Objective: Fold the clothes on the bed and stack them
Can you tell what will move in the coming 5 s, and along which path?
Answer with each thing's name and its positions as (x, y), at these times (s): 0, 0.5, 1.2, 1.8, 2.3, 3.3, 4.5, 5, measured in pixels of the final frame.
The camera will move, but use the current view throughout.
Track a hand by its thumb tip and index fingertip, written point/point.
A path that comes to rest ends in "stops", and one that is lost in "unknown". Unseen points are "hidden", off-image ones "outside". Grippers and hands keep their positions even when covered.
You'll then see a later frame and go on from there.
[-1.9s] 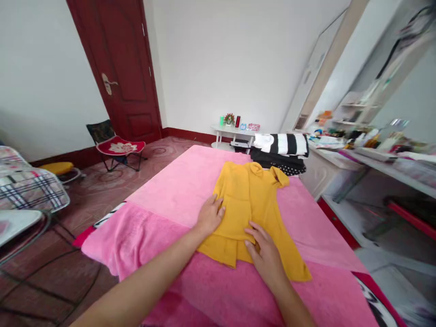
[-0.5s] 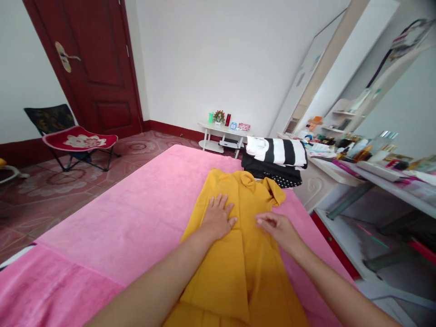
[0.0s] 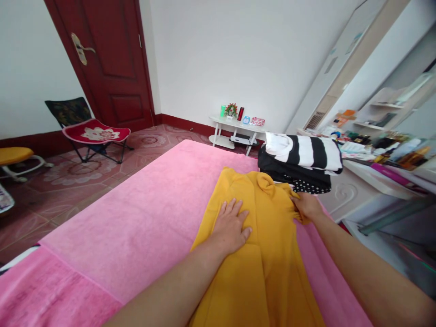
mustard yellow long-sleeved top: (255, 247) (261, 279) (247, 281) (240, 285) (229, 262) (239, 229) stops
left hand: (251, 229)/(251, 212) (252, 232)/(262, 226) (238, 216)/(235, 191) (227, 168)/(228, 166) (236, 199)/(239, 190) (240, 200)/(242, 199) (244, 183)/(244, 177) (245, 180)/(246, 179)
right hand: (295, 196)/(297, 196) (372, 196)/(342, 189) outside/(313, 317) outside (256, 272)/(250, 252) (253, 178)/(255, 181) (267, 178)/(267, 181) (265, 177)/(264, 179)

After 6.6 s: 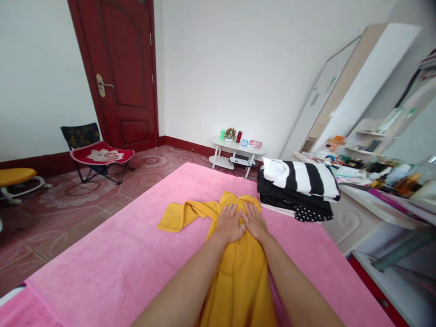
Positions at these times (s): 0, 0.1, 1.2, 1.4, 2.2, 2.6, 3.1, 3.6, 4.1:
mustard yellow long-sleeved top: (238, 259) (239, 262) (231, 326) (224, 302) (225, 282) outside outside outside outside
left hand: (245, 223)/(242, 210) (246, 228)/(241, 214) (236, 296)/(232, 259) (201, 241)/(209, 231) (178, 212)/(173, 212) (243, 197)/(232, 192) outside outside (238, 256)/(241, 237)
right hand: (244, 213)/(246, 203) (244, 218)/(247, 208) (247, 307)/(244, 307) (246, 281)/(245, 260) (252, 280)/(245, 265) (271, 281)/(263, 268) (273, 282)/(266, 265) (264, 290)/(264, 264) (272, 310)/(256, 308)

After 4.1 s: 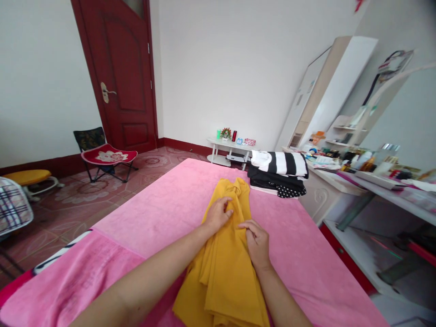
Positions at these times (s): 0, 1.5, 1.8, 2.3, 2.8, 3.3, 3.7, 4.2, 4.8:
mustard yellow long-sleeved top: (226, 245) (232, 227) (231, 231) (230, 249) stops
left hand: (231, 211)/(232, 200) (220, 209)/(228, 203) (220, 210)/(227, 209) (220, 208)/(223, 206) (217, 245)/(227, 228) outside (216, 250)/(217, 249) (213, 239)/(219, 225) (236, 231)/(237, 220)
right hand: (249, 230)/(240, 229) (247, 190)/(252, 184) (242, 199)/(238, 194) (243, 229)/(238, 215) (248, 268)/(236, 265) (244, 309)/(228, 305) (248, 243)/(245, 253) (262, 250)/(254, 240) (257, 241)/(257, 246)

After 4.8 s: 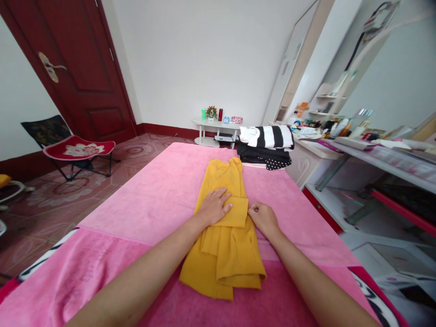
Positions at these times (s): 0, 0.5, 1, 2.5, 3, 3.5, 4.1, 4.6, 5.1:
mustard yellow long-sleeved top: (223, 223) (226, 223) (225, 224) (226, 250) (234, 202) (232, 204) (231, 201) (231, 201) (232, 193)
left hand: (231, 205)/(231, 195) (236, 195)/(243, 191) (238, 195)/(241, 192) (190, 268)/(207, 279) (220, 194)/(218, 184) (232, 193)/(234, 183) (216, 195)/(209, 185) (208, 193)/(207, 188) (218, 174)/(207, 159)
right hand: (251, 210)/(251, 215) (253, 218)/(253, 222) (251, 224)/(252, 228) (248, 259)/(245, 272) (249, 197)/(250, 204) (240, 188)/(242, 175) (253, 201)/(254, 193) (248, 183)/(248, 179) (246, 167)/(248, 166)

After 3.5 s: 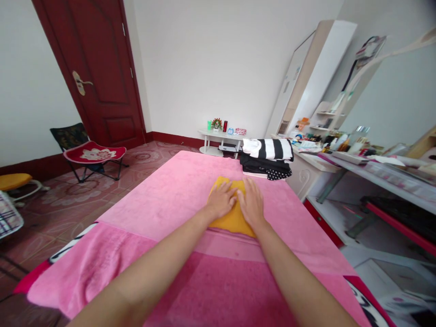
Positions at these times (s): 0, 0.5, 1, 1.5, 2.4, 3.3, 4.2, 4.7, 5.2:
mustard yellow long-sleeved top: (234, 209) (233, 207) (233, 208) (234, 200) (230, 196) stops
left hand: (233, 199)/(236, 191) (219, 201)/(213, 191) (212, 199)/(211, 195) (221, 181)/(212, 168) (208, 211)/(220, 207) (245, 197)/(238, 183) (243, 197)/(235, 182) (244, 197)/(236, 184) (245, 202)/(238, 189)
right hand: (241, 195)/(243, 183) (252, 208)/(254, 201) (249, 191)/(249, 188) (247, 177)/(249, 175) (257, 214)/(254, 207) (253, 213)/(251, 211) (240, 179)/(241, 179) (241, 174)/(242, 172) (240, 192)/(241, 187)

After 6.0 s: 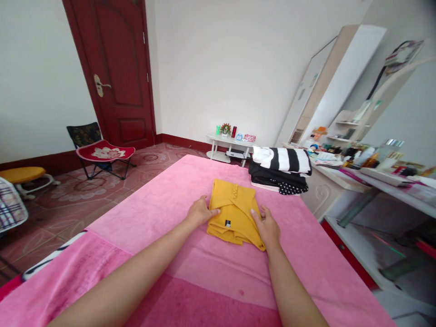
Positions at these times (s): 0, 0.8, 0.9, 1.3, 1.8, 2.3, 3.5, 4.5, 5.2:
mustard yellow long-sleeved top: (235, 213) (242, 207) (243, 207) (271, 201) (282, 209) stops
left hand: (219, 211)/(210, 197) (243, 206)/(247, 205) (242, 208)/(248, 207) (228, 209)/(227, 198) (230, 213)/(233, 206) (234, 219)/(239, 218) stops

